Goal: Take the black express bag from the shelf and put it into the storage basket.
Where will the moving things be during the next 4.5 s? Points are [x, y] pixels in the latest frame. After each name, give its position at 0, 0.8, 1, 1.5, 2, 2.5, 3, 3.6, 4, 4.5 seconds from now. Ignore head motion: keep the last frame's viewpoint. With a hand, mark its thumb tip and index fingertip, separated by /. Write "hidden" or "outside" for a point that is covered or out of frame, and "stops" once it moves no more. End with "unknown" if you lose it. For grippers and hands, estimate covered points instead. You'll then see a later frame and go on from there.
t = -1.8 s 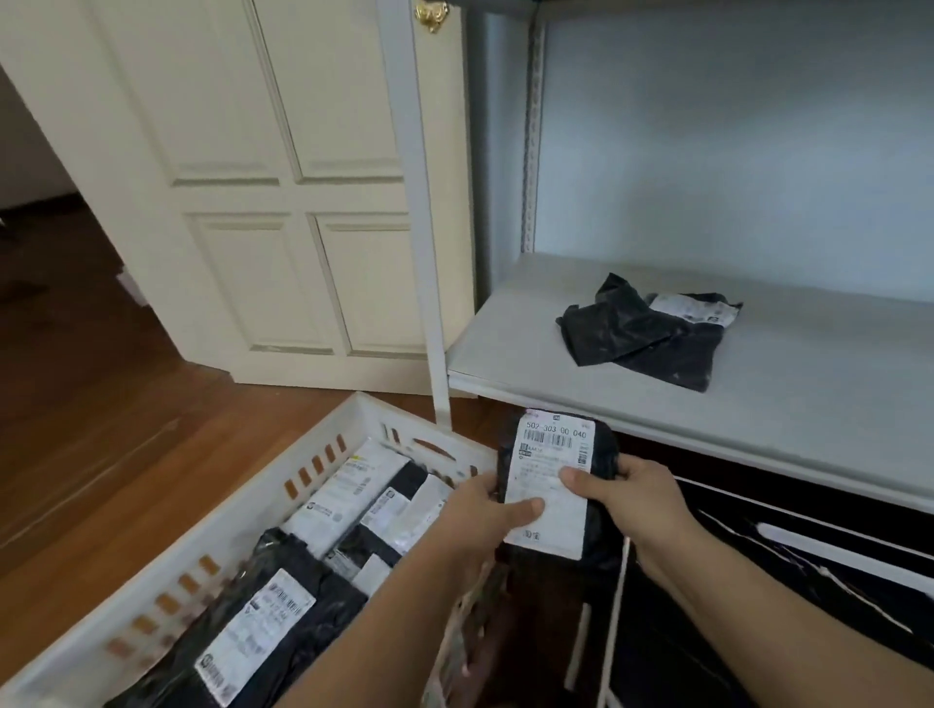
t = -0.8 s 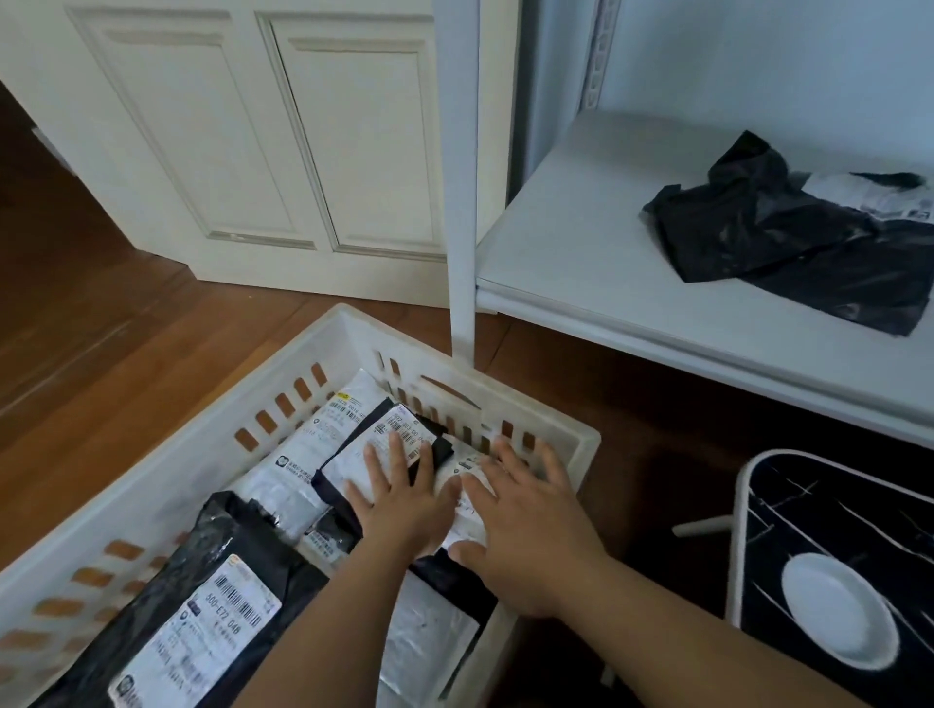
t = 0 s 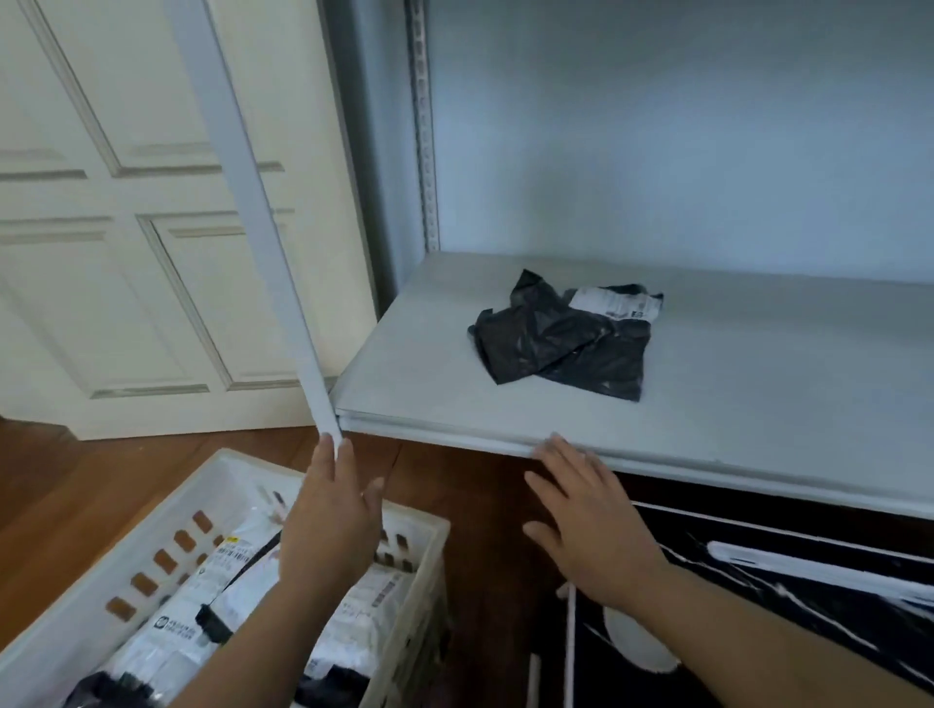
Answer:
large black express bag with white label: [607, 343] [630, 343] [710, 375] outside outside outside outside outside outside outside
left hand: [379, 471]/[347, 433] [595, 435]/[579, 401] [601, 434]/[578, 400] [854, 444]/[764, 446] [880, 664]/[919, 678] [845, 682]/outside [737, 699]/[709, 700] outside/[771, 695] outside/[752, 682] outside/[748, 685]
right hand: [525, 530]/[537, 506] [674, 377]/[667, 391] [799, 381]/[789, 400] outside outside outside outside outside/[823, 687] outside/[806, 690] outside/[796, 701]

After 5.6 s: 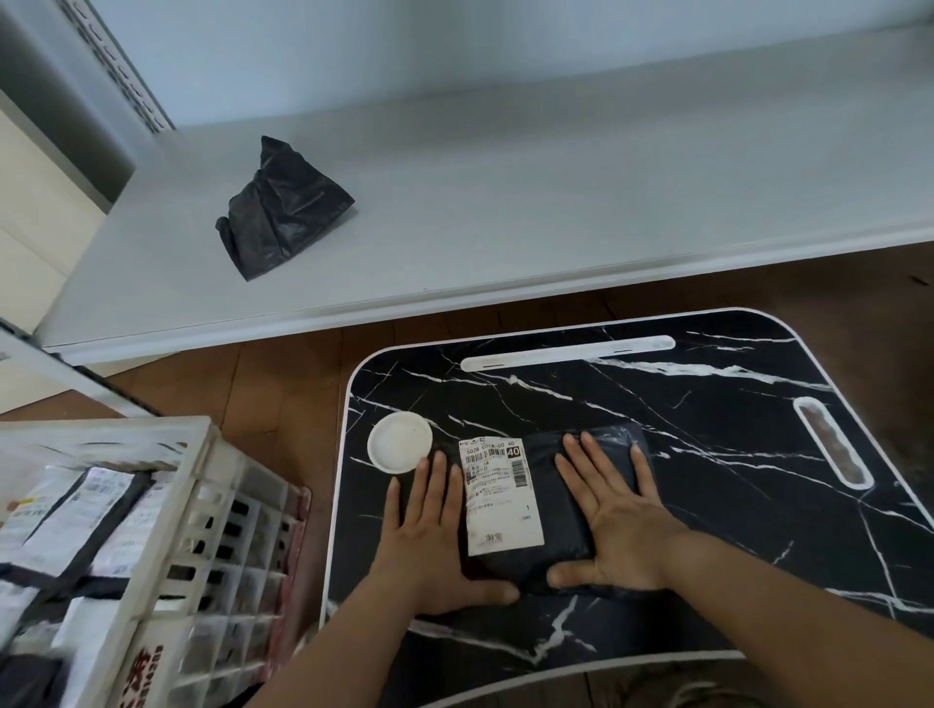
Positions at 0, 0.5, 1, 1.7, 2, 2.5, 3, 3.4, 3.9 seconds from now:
large black express bag with white label: [540, 508] [537, 506] [550, 530] [498, 473] [273, 464] outside [58, 697] [71, 678] [107, 686]
left hand: [520, 587]/[451, 461] [516, 594]/[451, 456] [520, 549]/[488, 529] [431, 525]/[418, 467] [190, 522]/[180, 459] outside outside [104, 704]/[79, 625] [152, 702]/[143, 642]
right hand: [549, 580]/[563, 449] [546, 582]/[565, 448] [546, 616]/[582, 469] [525, 529]/[511, 468] [225, 557]/[257, 471] [60, 465]/[52, 455] [67, 639]/[93, 590] [82, 626]/[90, 568] [96, 634]/[92, 575]

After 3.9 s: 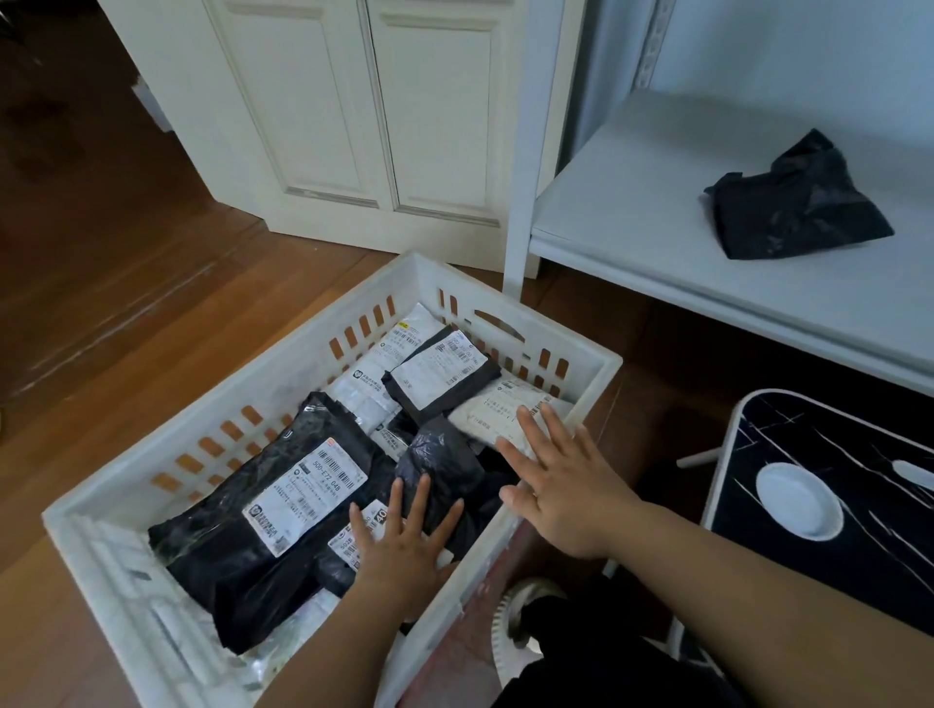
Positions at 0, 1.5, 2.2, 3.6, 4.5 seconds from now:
large black express bag with white label: [416, 508] hidden [490, 450] stops
crumpled black express bag: [795, 203] [802, 206] outside outside outside
left hand: [455, 551]/[461, 497] [810, 281]/[778, 249] outside outside outside/[924, 538]
right hand: [501, 482]/[497, 428] [912, 376]/outside outside outside outside

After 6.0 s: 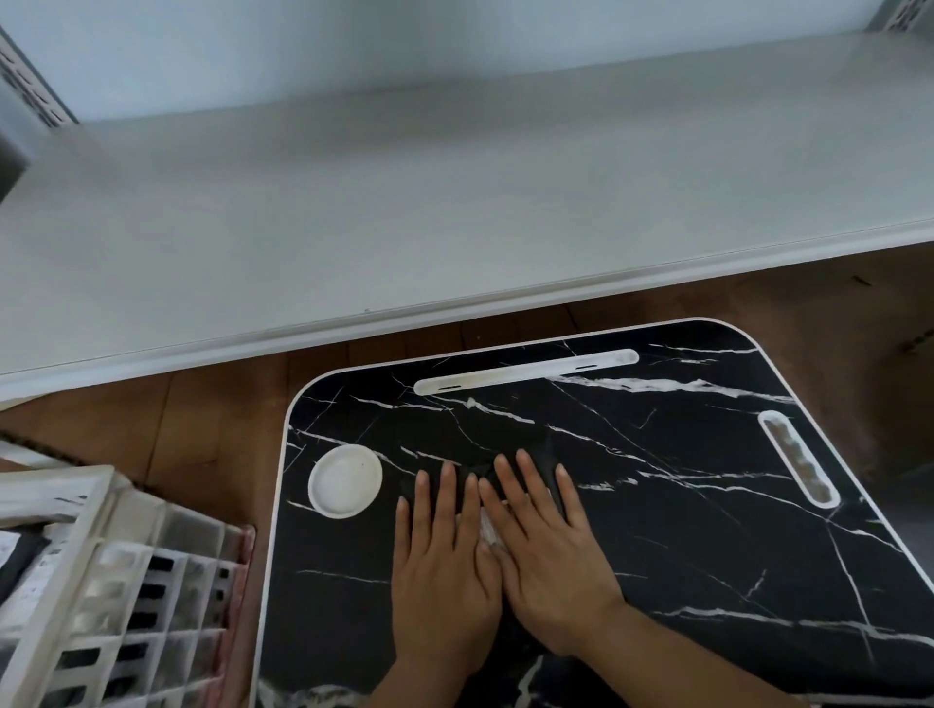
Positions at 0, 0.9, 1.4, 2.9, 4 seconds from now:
crumpled black express bag: [492, 533] [491, 546] [498, 550] [506, 564] outside
left hand: [480, 542]/[466, 482] [502, 598]/[474, 491] [508, 618]/[478, 490] [467, 561]/[461, 532] outside
right hand: [491, 532]/[489, 483] [499, 617]/[497, 484] [507, 635]/[490, 480] [546, 563]/[580, 553] outside

